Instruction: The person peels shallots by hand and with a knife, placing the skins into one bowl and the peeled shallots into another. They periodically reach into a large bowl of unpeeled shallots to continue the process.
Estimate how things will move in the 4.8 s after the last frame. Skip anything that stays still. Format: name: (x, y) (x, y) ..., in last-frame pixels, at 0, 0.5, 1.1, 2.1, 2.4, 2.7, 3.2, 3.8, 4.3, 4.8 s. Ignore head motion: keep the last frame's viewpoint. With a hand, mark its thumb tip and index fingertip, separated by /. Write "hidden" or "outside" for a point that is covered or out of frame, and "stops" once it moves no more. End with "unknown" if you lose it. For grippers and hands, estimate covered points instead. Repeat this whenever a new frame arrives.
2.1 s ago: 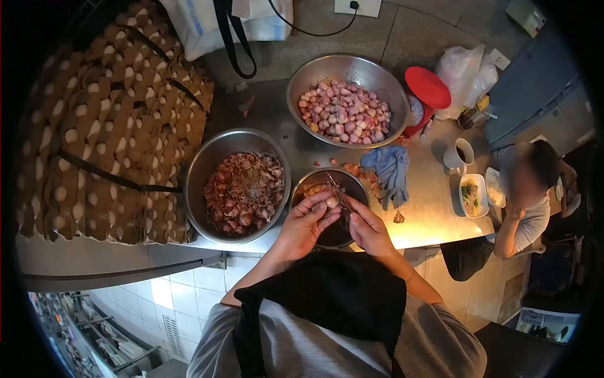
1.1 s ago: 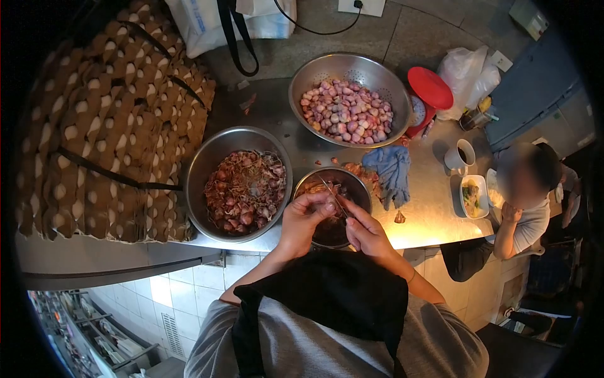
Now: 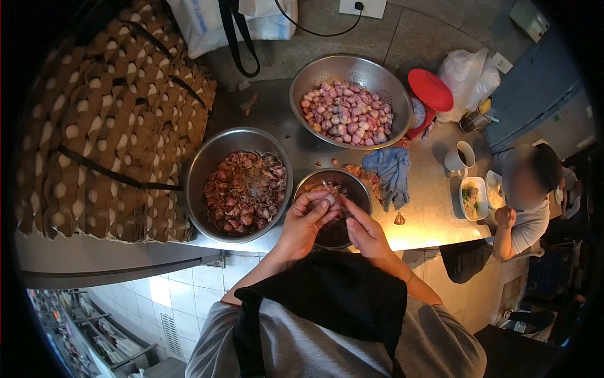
small paring knife: (335, 197) (335, 196) (331, 199) (347, 189) (361, 185) (362, 187) (337, 201) (334, 204) (341, 193) (338, 192)
right hand: (348, 222)/(344, 202) (350, 218)/(344, 203) (347, 224)/(342, 204) (358, 212)/(351, 197) (366, 208)/(360, 192) (366, 210)/(360, 193) (351, 225)/(346, 206) (349, 226)/(343, 206) (354, 220)/(347, 206) (354, 218)/(346, 200)

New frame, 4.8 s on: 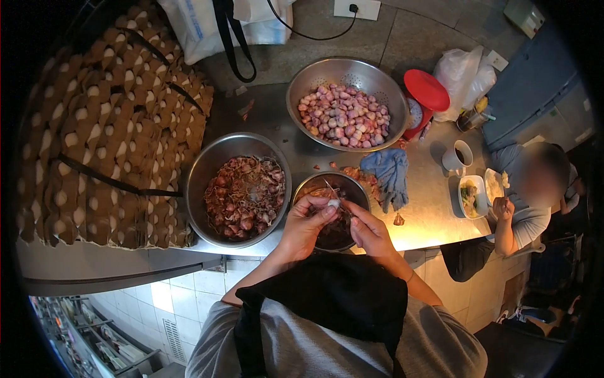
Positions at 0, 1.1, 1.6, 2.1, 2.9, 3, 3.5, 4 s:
small paring knife: (336, 196) (351, 193) (339, 203) (343, 209) (320, 211) (327, 210) (339, 213) (347, 215)
left hand: (329, 209)/(326, 201) (322, 152)/(321, 135) (235, 159)/(232, 149) (219, 191)/(219, 185) (215, 176)/(217, 171) (214, 178)/(213, 172) (225, 197)/(224, 188) (221, 195)/(223, 186)
right hand: (353, 221)/(344, 204) (363, 216)/(355, 197) (354, 221)/(342, 205) (360, 225)/(346, 215) (335, 230)/(327, 212) (338, 230)/(332, 213) (347, 232)/(341, 215) (357, 235)/(349, 219)

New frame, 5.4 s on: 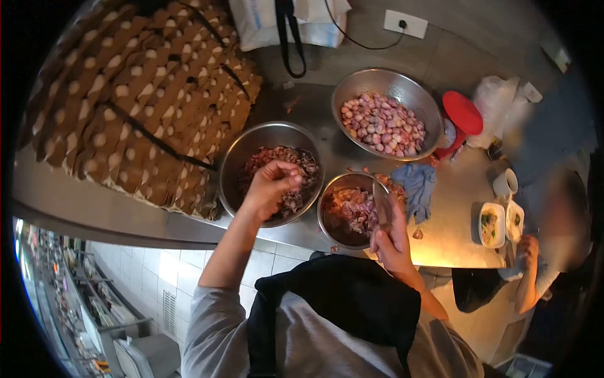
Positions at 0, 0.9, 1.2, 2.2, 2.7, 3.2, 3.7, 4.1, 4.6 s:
small paring knife: (380, 206) (369, 197) (372, 191) (364, 205) (376, 189) (367, 191) (380, 193) (368, 202) (364, 200)
small shallot: (295, 178) (365, 216) (362, 190) (359, 204) (371, 203) (366, 209) (363, 200) stops
left hand: (298, 179)/(295, 169) (365, 218)/(364, 209) (353, 190)/(359, 182) (358, 204)/(358, 195) (364, 203)/(365, 194) (367, 210)/(365, 197) (359, 205)/(362, 193) (356, 198)/(355, 192) (361, 207)/(349, 191)
right hand: (377, 230)/(387, 197) (376, 221)/(372, 202) (381, 211)/(375, 190) (373, 227)/(372, 206) (381, 213)/(379, 204) (374, 214)/(374, 204) (388, 210)/(384, 192) (375, 222)/(372, 198) (372, 221)/(373, 199)

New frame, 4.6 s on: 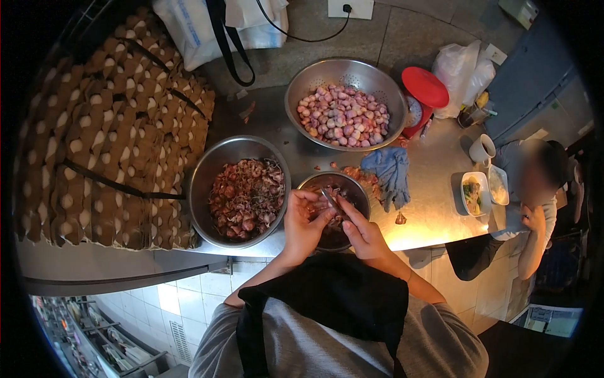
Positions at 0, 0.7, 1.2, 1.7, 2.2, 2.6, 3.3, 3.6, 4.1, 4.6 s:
small paring knife: (333, 203) (334, 202) (342, 193) (337, 198) (351, 193) (339, 207) (343, 195) (332, 202) (333, 201) (350, 191)
small shallot: (329, 207) (329, 203) (331, 202) (328, 200) (332, 198) (326, 205) (330, 201) (327, 202) (327, 203) (326, 169)
left hand: (331, 211)/(316, 198) (331, 211)/(315, 199) (326, 206)/(316, 198) (323, 202)/(323, 195) (323, 204)/(320, 194) (325, 205)/(325, 201) (321, 203)/(325, 196) (322, 205)/(322, 197) (327, 206)/(326, 194) (330, 173)/(322, 162)
right hand: (346, 224)/(342, 201) (347, 223)/(342, 205) (352, 212)/(345, 197) (349, 219)/(341, 203) (358, 211)/(354, 193) (349, 224)/(344, 202) (350, 216)/(345, 196) (343, 221)/(338, 199) (345, 221)/(339, 204) (356, 214)/(348, 198)

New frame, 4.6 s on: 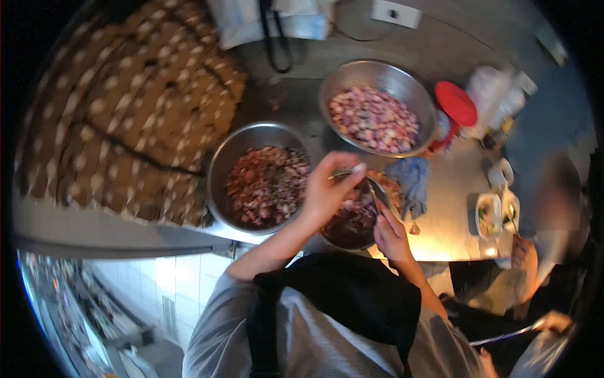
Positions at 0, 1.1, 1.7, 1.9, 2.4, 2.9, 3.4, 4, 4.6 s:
small paring knife: (377, 195) (362, 199) (362, 201) (359, 205) (354, 207) (359, 191) (369, 189) (369, 202) (360, 198)
small shallot: hidden hidden hidden (295, 164) (342, 197) (359, 205) (359, 202) (347, 197) (355, 208)
left hand: (363, 173)/(356, 161) (277, 173)/(272, 166) (290, 181)/(292, 175) (288, 168)/(292, 154) (338, 193)/(341, 180) (356, 213)/(354, 197) (351, 202)/(356, 190) (340, 196)/(342, 184) (357, 212)/(354, 199)
right hand: (379, 218)/(373, 201) (367, 216)/(361, 204) (368, 219)/(362, 205) (364, 219)/(356, 203) (364, 230)/(364, 204) (368, 216)/(367, 204) (379, 210)/(371, 207) (377, 224)/(373, 201) (368, 221)/(365, 210)

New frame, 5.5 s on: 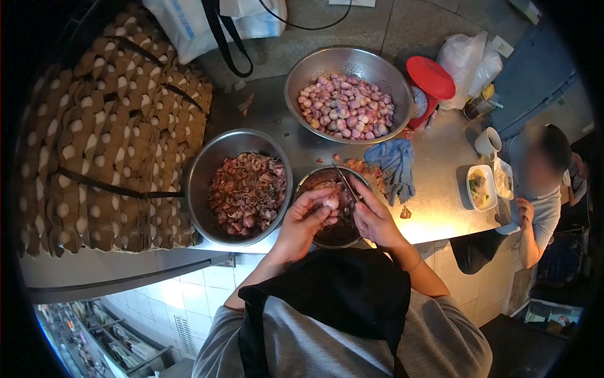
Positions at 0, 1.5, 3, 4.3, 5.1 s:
small paring knife: (348, 186) (333, 201) (340, 199) (347, 184) (331, 196)
left hand: (326, 207)/(330, 194) (331, 210)/(311, 189) (328, 209)/(316, 193) (328, 200)/(326, 190) (333, 205)/(325, 194)
right hand: (357, 205)/(350, 186) (350, 219)/(345, 201) (350, 217)/(343, 200) (358, 206)/(346, 192) (346, 216)/(341, 195)

